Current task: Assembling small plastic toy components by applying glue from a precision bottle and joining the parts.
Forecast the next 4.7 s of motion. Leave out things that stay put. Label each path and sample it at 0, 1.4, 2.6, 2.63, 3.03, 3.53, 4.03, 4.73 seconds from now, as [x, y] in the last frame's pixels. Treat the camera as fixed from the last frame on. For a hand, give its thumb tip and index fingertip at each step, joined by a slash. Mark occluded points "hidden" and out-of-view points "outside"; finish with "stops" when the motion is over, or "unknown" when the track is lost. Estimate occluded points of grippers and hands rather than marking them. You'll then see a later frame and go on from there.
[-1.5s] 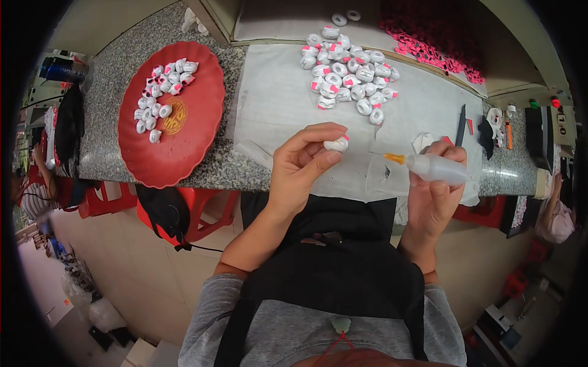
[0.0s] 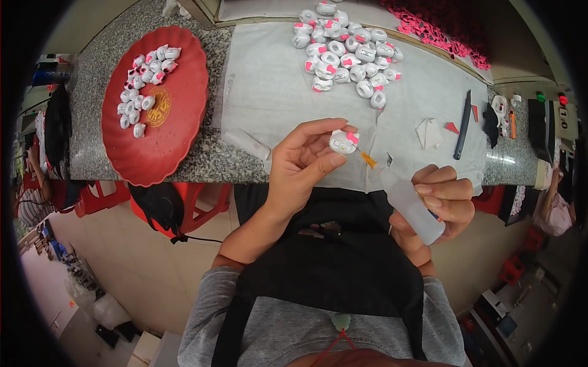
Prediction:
glue bottle with orange needle tip: [411, 207] [432, 138] [449, 165] [448, 163] [409, 153] [407, 163] [449, 158] [433, 163]
white wiping tissue: [429, 133] hidden [404, 140] [404, 142] [392, 158] [362, 149] [408, 156] [388, 140]
white cat toy head with pink bow: hidden [343, 131] [350, 135] [349, 134] [353, 137] [353, 140] stops
right hand: [374, 221]/[427, 204] [422, 135]/[429, 129] [432, 146]/[440, 136] [432, 145]/[440, 135] [403, 149]/[410, 141] [373, 161]/[383, 151] [421, 154]/[432, 150] [407, 156]/[420, 133]

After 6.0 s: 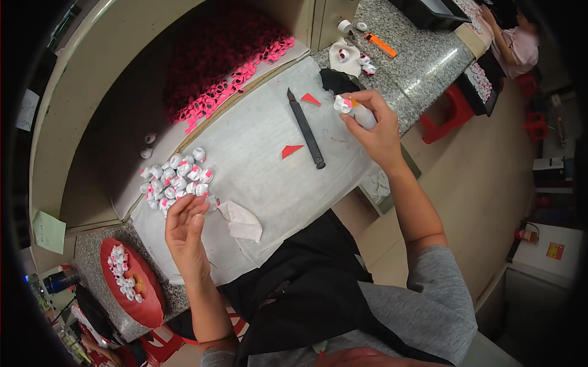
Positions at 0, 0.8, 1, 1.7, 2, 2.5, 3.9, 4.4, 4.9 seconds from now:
glue bottle with orange needle tip: [364, 116] [393, 39] [398, 27] [293, 185] [231, 238] [222, 296] [229, 296] [226, 297] [226, 292]
white cat toy head with pink bow: [344, 104] [381, 38] [388, 28] hidden hidden hidden hidden hidden hidden
white cat toy head with pink bow: [146, 153] [146, 153] [146, 153] [172, 213] [198, 253] [200, 261] [208, 259] stops
left hand: [200, 215]/[189, 195] [148, 191]/[140, 176] [139, 167]/[132, 157] [175, 222]/[166, 200] [202, 264]/[185, 242] [203, 274]/[186, 253] [210, 272]/[197, 249] [218, 270]/[199, 253] [219, 267]/[199, 251]
right hand: [343, 118]/[348, 100] [381, 41]/[387, 39] [389, 32]/[393, 26] [296, 196]/[287, 160] [228, 256]/[230, 216] [227, 312]/[220, 290] [234, 309]/[229, 290] [231, 308]/[224, 291] [228, 305]/[223, 286]

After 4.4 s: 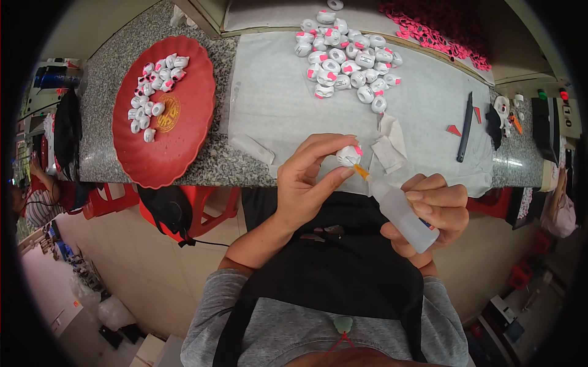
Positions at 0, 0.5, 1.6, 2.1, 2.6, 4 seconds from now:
glue bottle with orange needle tip: [402, 215] [411, 209] [448, 61] [402, 162] [402, 164] [391, 171]
white cat toy head with pink bow: [348, 155] [348, 152] [318, 129] [349, 145] [352, 155] [354, 164]
tiny pink toy sunglasses: hidden hidden [412, 48] [351, 163] [352, 161] hidden
left hand: [347, 172]/[348, 139] [348, 170]/[350, 137] [318, 145]/[309, 111] [343, 160]/[347, 134] [348, 169]/[349, 142] [347, 174]/[350, 150]
right hand: [379, 230]/[423, 208] [382, 225]/[425, 201] [419, 58]/[424, 55] [365, 167]/[370, 158] [363, 166]/[372, 156] [357, 173]/[356, 147]

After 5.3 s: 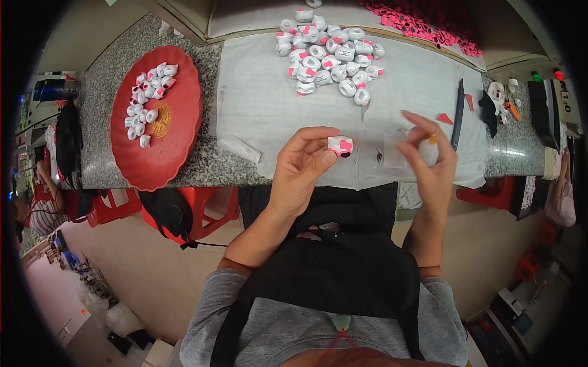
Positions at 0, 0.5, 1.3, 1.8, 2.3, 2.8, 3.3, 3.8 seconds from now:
glue bottle with orange needle tip: [427, 151] [380, 156] [408, 133] [436, 163] [388, 207] stops
white cat toy head with pink bow: [340, 145] [342, 156] [295, 119] [270, 101] stops
white cat toy head with pink bow: [306, 75] [306, 75] [303, 70] [327, 139] [322, 143] [327, 143] [329, 144] [331, 146]
left hand: [331, 156]/[333, 135] [336, 165]/[337, 146] [306, 85]/[311, 65] [326, 155]/[324, 129] [324, 160]/[316, 121] [329, 159]/[322, 124] [330, 160]/[323, 124] [334, 163]/[328, 128]
right hand: [401, 149]/[404, 120] [346, 165]/[348, 147] [405, 140]/[407, 111] [436, 179]/[447, 147] [365, 221]/[407, 202] [361, 227]/[401, 203] [363, 221]/[410, 202] [359, 223]/[404, 202]

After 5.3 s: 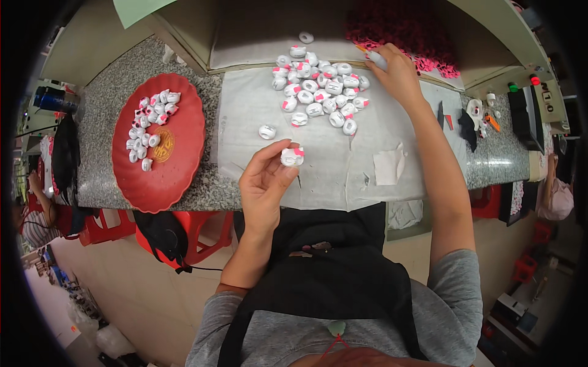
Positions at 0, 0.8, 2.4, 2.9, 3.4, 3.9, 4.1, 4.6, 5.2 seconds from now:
glue bottle with orange needle tip: [378, 61] [379, 171] [360, 183] [358, 181] [372, 164] [389, 157] [391, 154] [391, 155] [413, 190]
white cat toy head with pink bow: [292, 156] [308, 162] [326, 184] [324, 180] [281, 144] stops
white cat toy head with pink bow: [299, 119] [299, 119] [299, 119] [299, 119] [299, 119] [280, 116] [272, 115] [250, 113] [320, 166]
tiny pink toy sunglasses: hidden [338, 176] [328, 191] [325, 186] hidden hidden hidden hidden hidden
left hand: [296, 170]/[284, 141] [310, 176]/[304, 150] [322, 194]/[323, 176] [321, 187]/[322, 170] [285, 157]/[287, 141] [290, 126]/[287, 117] [286, 125]/[290, 112] [264, 121]/[261, 105] [323, 176]/[319, 156]
right hand: [372, 63]/[376, 53] [346, 177]/[353, 171] [330, 193]/[331, 173] [329, 191]/[333, 170] [345, 168]/[348, 131] [391, 167]/[389, 137] [391, 163]/[391, 135] [393, 164]/[392, 136] [412, 204]/[428, 177]

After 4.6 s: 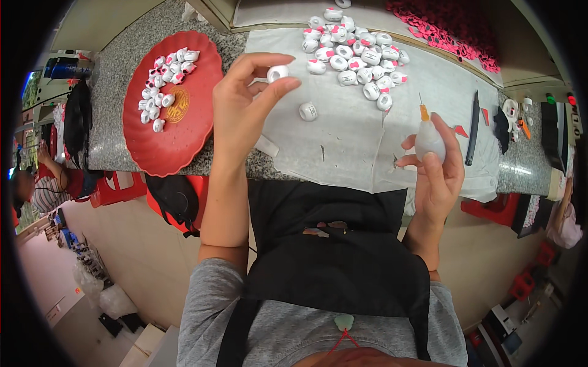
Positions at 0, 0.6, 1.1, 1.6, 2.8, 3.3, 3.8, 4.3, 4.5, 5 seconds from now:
glue bottle with orange needle tip: [429, 141] [450, 185] [415, 216] [412, 217] [411, 211] [443, 98] [429, 47] [403, 128] [404, 134] [407, 158]
white cat toy head with pink bow: [277, 73] [350, 140] [352, 145] [352, 145] [355, 146] [314, 117] [320, 123] [361, 150] [360, 150] [350, 142]
tiny pink toy sunglasses: hidden hidden hidden hidden hidden hidden hidden [367, 129] [367, 128] [358, 162]
left hand: [293, 83]/[291, 65] [354, 152]/[351, 129] [355, 162]/[348, 126] [354, 161]/[349, 128] [356, 163]/[358, 133] [320, 135]/[310, 101] [325, 139]/[317, 105] [361, 166]/[366, 138] [362, 168]/[359, 137] [350, 157]/[346, 125]
right hand: [430, 152]/[432, 121] [448, 201]/[467, 174] [387, 230]/[432, 210] [379, 234]/[427, 214] [384, 225]/[427, 205] [428, 103]/[439, 87] [420, 48]/[426, 40] [372, 139]/[372, 136] [372, 135]/[376, 131] [373, 163]/[378, 157]

